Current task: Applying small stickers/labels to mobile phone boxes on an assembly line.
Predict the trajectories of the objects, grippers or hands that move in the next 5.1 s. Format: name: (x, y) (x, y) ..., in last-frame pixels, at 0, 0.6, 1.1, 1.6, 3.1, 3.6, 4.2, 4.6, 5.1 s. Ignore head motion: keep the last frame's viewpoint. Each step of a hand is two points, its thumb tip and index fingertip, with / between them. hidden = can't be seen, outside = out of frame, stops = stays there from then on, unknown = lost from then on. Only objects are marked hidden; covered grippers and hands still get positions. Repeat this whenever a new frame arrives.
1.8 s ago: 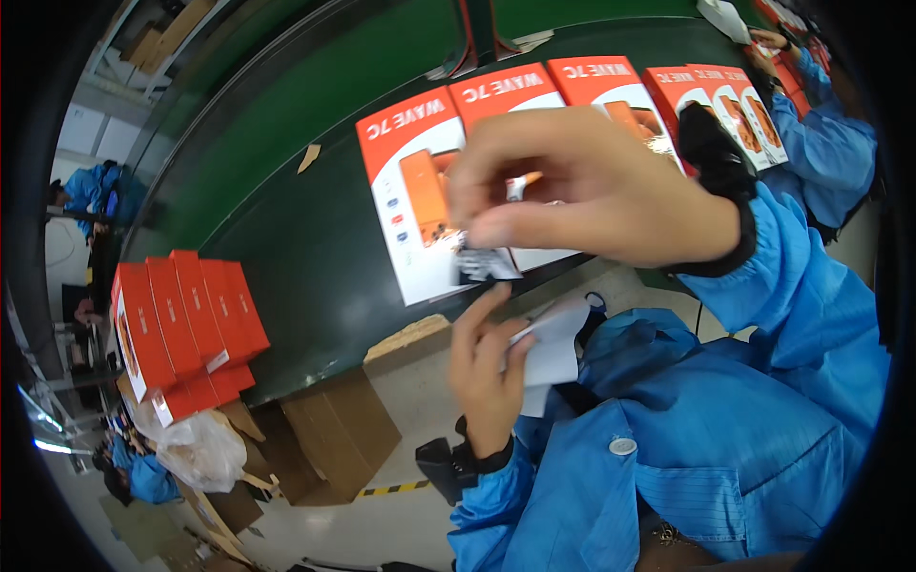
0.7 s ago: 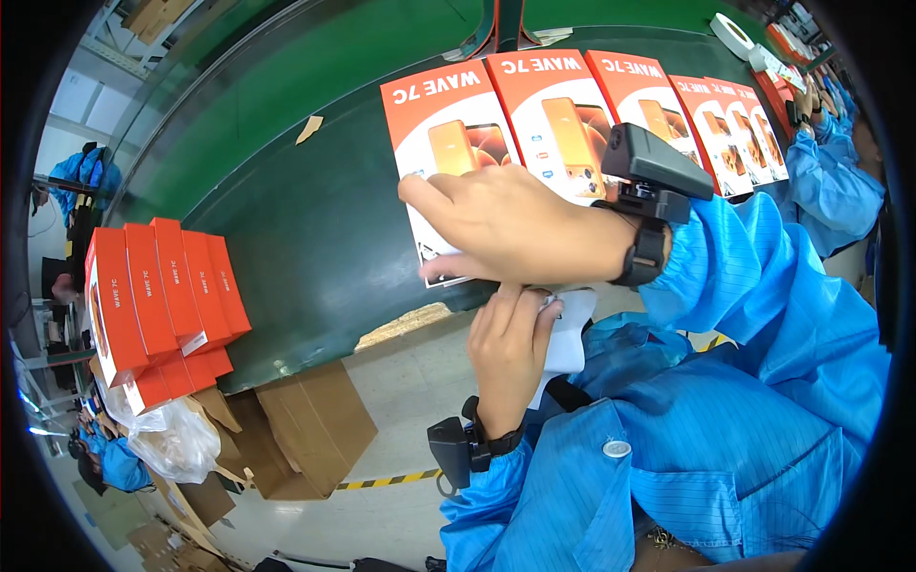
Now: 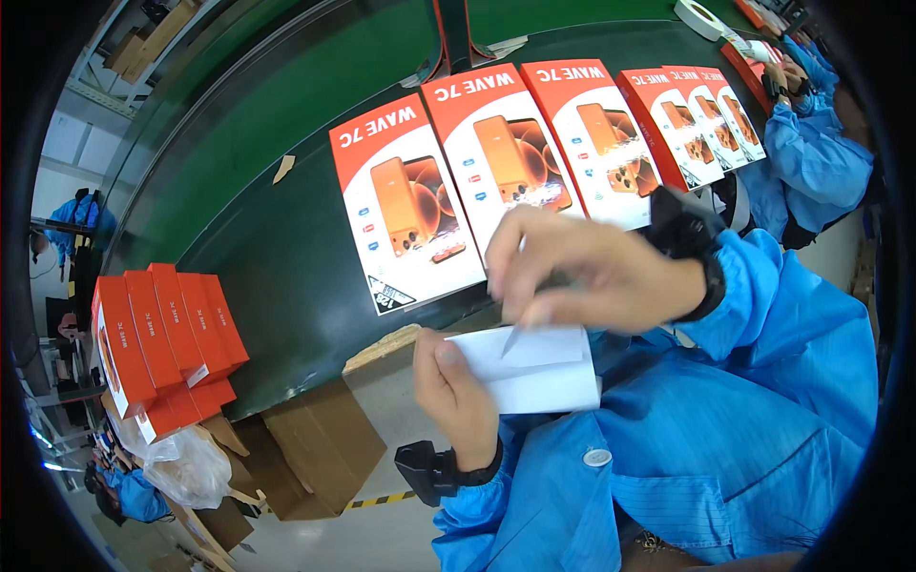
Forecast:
white sticker backing sheet: (527, 370) (587, 327) (589, 324) (471, 391) hidden hidden hidden hidden hidden
black triangular 128 sticker: (511, 339) (498, 258) stops
left hand: (440, 344)/(463, 354) (572, 296)/(556, 300) (567, 296)/(556, 299) (359, 390)/(373, 358) (318, 414)/(322, 404) (395, 352)/(399, 342) (411, 357)/(415, 346) (348, 481)/(345, 461) (451, 412)/(430, 397)
right hand: (530, 330)/(524, 324) (485, 249)/(485, 239) (487, 258)/(478, 235) (488, 209)/(489, 189) unknown

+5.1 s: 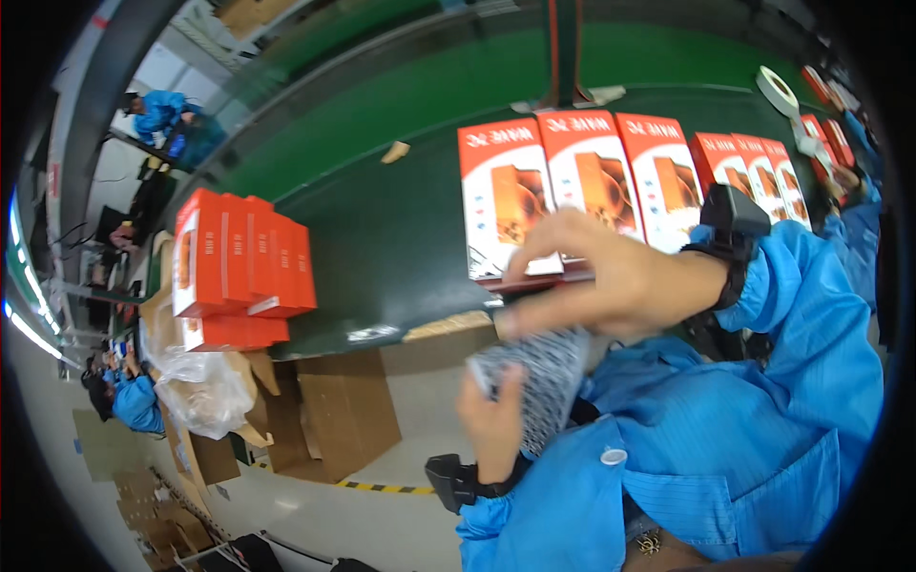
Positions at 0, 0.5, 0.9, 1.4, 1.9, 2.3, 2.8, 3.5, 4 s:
sheet of black triangular stickers: (544, 379) (594, 363) (627, 357) (649, 344) (662, 348) (667, 338) (667, 312) (691, 303) (704, 299)
black triangular 128 sticker: hidden hidden hidden hidden hidden hidden (664, 268) (671, 250) (668, 255)
left hand: (514, 366)/(499, 352) (558, 350)/(547, 324) (598, 335)/(594, 333) (616, 328)/(616, 323) (632, 321)/(630, 325) (638, 310)/(635, 314) (639, 317)/(641, 307) (689, 315)/(686, 314) (685, 310)/(682, 309)
right hand: (561, 319)/(516, 320) (575, 349)/(566, 307) (611, 344)/(612, 322) (639, 326)/(642, 304) (648, 330)/(649, 310) (660, 307)/(661, 293) (664, 331)/(664, 318) (663, 242)/(660, 239) (660, 248)/(659, 247)

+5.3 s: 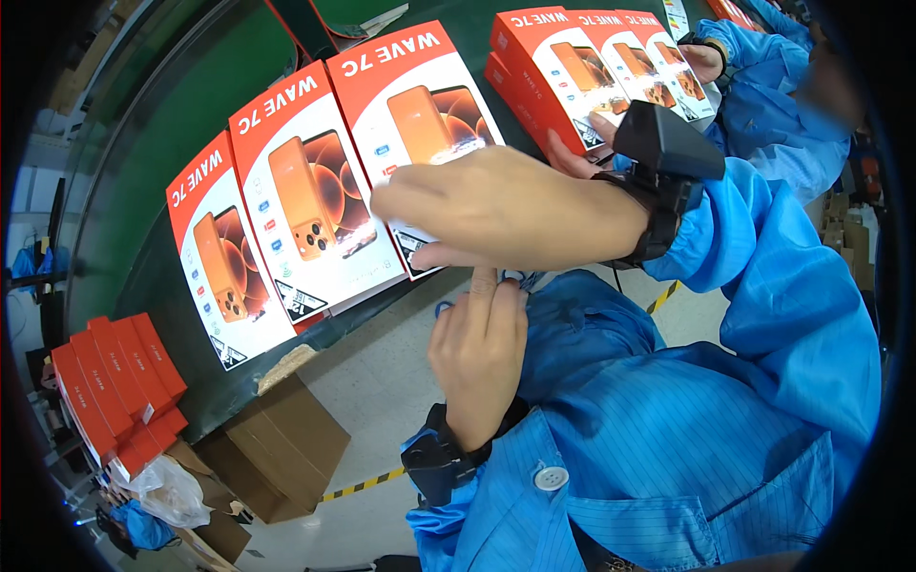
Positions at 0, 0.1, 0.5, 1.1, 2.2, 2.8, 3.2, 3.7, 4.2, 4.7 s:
row of three red and white phone boxes: (312, 193) (312, 193) (298, 198) (309, 195) (614, 80) stops
sheet of black triangular stickers: (530, 280) (525, 280) (321, 396) (293, 351) (602, 224) (425, 361) (368, 377) (369, 354) (376, 355) (346, 360)
black triangular 128 sticker: (417, 257) (421, 263) (419, 260) (455, 277) (709, 97) hidden hidden hidden hidden hidden
left hand: (514, 299)/(506, 295) (513, 298)/(505, 295) (168, 413)/(166, 368) (216, 339)/(216, 309) (578, 226)/(539, 203) (398, 366)/(399, 351) (340, 377)/(338, 368) (370, 342)/(356, 336) (375, 341)/(362, 330) (342, 365)/(343, 361)
right hand: (422, 258)/(402, 218) (417, 248)/(394, 188) (484, 160)/(476, 77) (496, 222)/(530, 111) (634, 210)/(625, 206) (430, 354)/(401, 340) (330, 348)/(332, 336) (271, 330)/(276, 325) (276, 323)/(280, 317) (268, 319)/(265, 301)

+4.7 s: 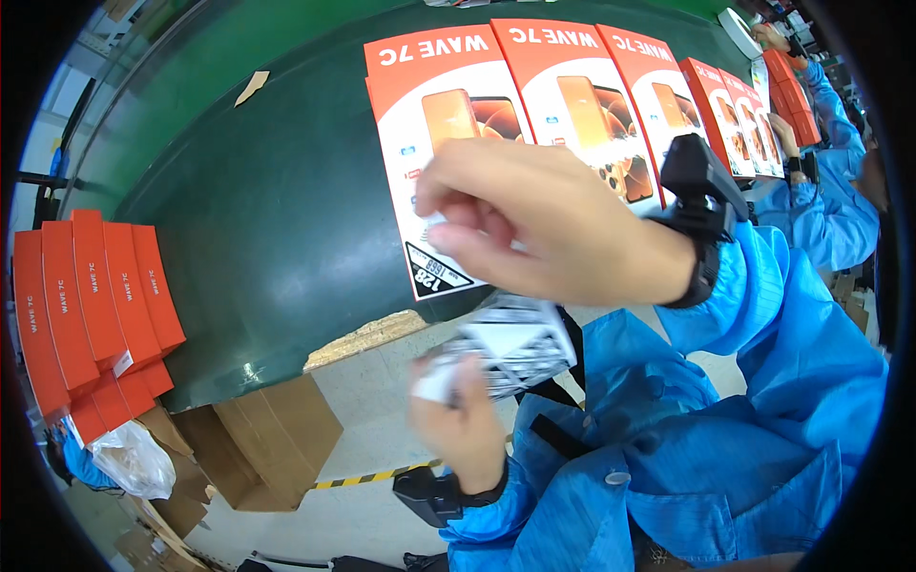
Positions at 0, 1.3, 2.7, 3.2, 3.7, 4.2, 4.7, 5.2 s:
sheet of black triangular stickers: (508, 346) (639, 328) (576, 301) (622, 300) (700, 319) (688, 285) (696, 285) (697, 286)
black triangular 128 sticker: hidden (582, 245) (556, 236) stops
black triangular 128 sticker: hidden hidden hidden hidden (720, 204) (663, 227) stops
left hand: (506, 353)/(498, 347) (620, 337)/(624, 325) (544, 356)/(479, 326) (628, 345)/(600, 324) (682, 331)/(672, 323) (667, 296)/(661, 294) (674, 296)/(668, 297) (674, 297)/(668, 293)
right hand: (441, 252)/(455, 215) (583, 245)/(582, 231) (643, 324)/(651, 286) (657, 367)/(658, 333) (724, 183)/(717, 177) (665, 218)/(665, 211) stops

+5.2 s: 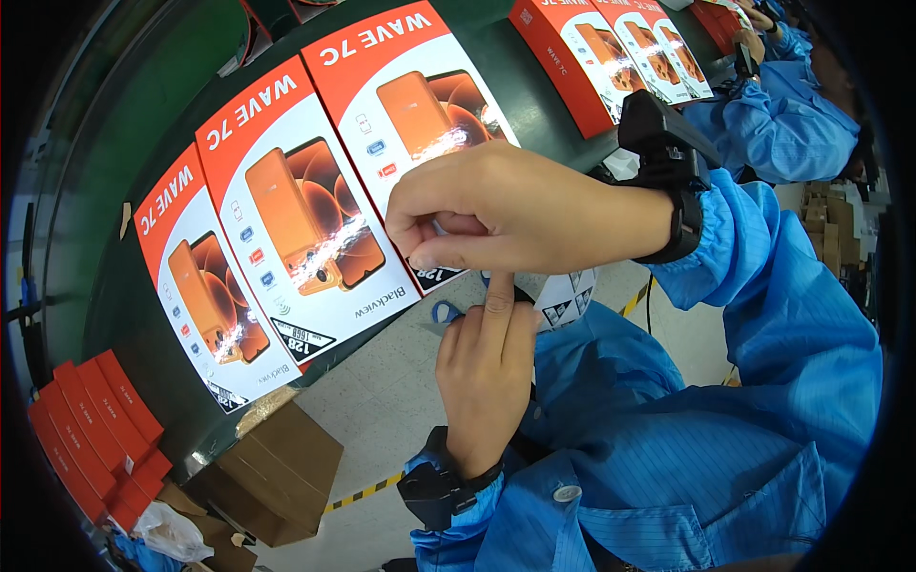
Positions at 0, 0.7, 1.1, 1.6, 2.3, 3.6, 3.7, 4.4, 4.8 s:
row of three red and white phone boxes: (303, 213) (303, 213) (303, 213) (303, 213) (308, 201) (663, 36) stops
sheet of black triangular stickers: (564, 299) (566, 296) (566, 295) (559, 277) (241, 344) (442, 367) (419, 379) (329, 457) (300, 434)
black triangular 128 sticker: (301, 340) (301, 340) (301, 340) (301, 340) (317, 323) hidden hidden hidden hidden
black triangular 128 sticker: (435, 276) (439, 273) (444, 269) (433, 248) (428, 256) (667, 96) (667, 96) hidden hidden
left hand: (532, 319)/(517, 319) (531, 313)/(519, 315) (534, 308)/(521, 313) (526, 302)/(516, 306) (188, 336)/(200, 297) (423, 406)/(389, 363) (410, 409)/(378, 369) (333, 454)/(320, 438) (320, 445)/(315, 433)
right hand: (424, 263)/(436, 245) (430, 263)/(440, 248) (436, 256)/(442, 240) (429, 214)/(419, 190) (484, 163)/(484, 100) (528, 353)/(527, 332) (508, 355)/(507, 330) (356, 443)/(340, 435) (340, 443)/(331, 435)

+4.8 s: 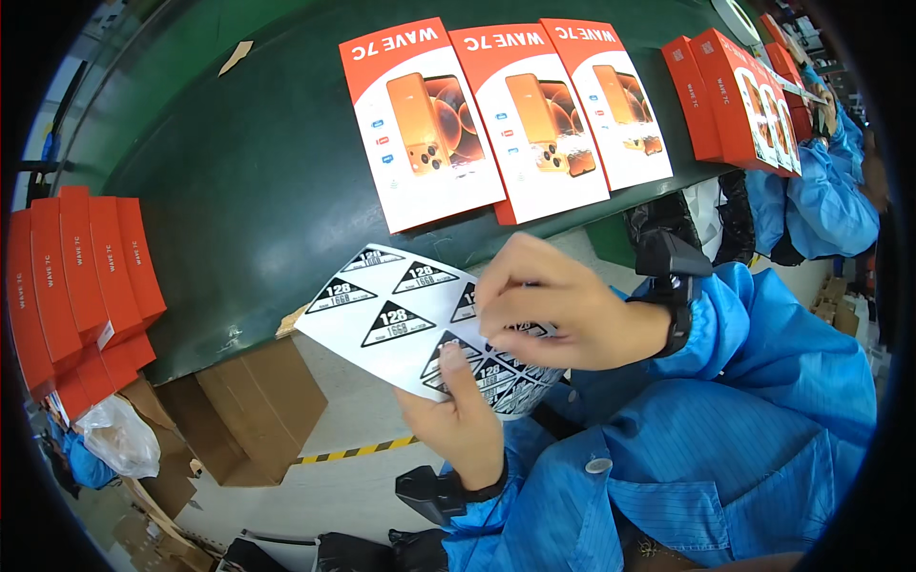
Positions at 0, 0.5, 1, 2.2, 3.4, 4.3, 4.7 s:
sheet of black triangular stickers: (429, 326) (514, 296) (514, 278) (474, 348) (618, 290) stops
black triangular 128 sticker: hidden hidden hidden (450, 336) (515, 217) (511, 223) (508, 216)
left hand: (446, 346)/(428, 337) (502, 307)/(505, 290) (496, 291)/(494, 271) (429, 358)/(436, 334) (593, 295)/(585, 287) (585, 290)/(575, 287) (582, 297)/(569, 297)
right hand: (498, 338)/(499, 323) (396, 215)/(403, 205) (394, 215)/(398, 205) (479, 351)/(456, 323) (522, 210)/(525, 202) (528, 219)/(527, 204) (506, 175)/(512, 142)

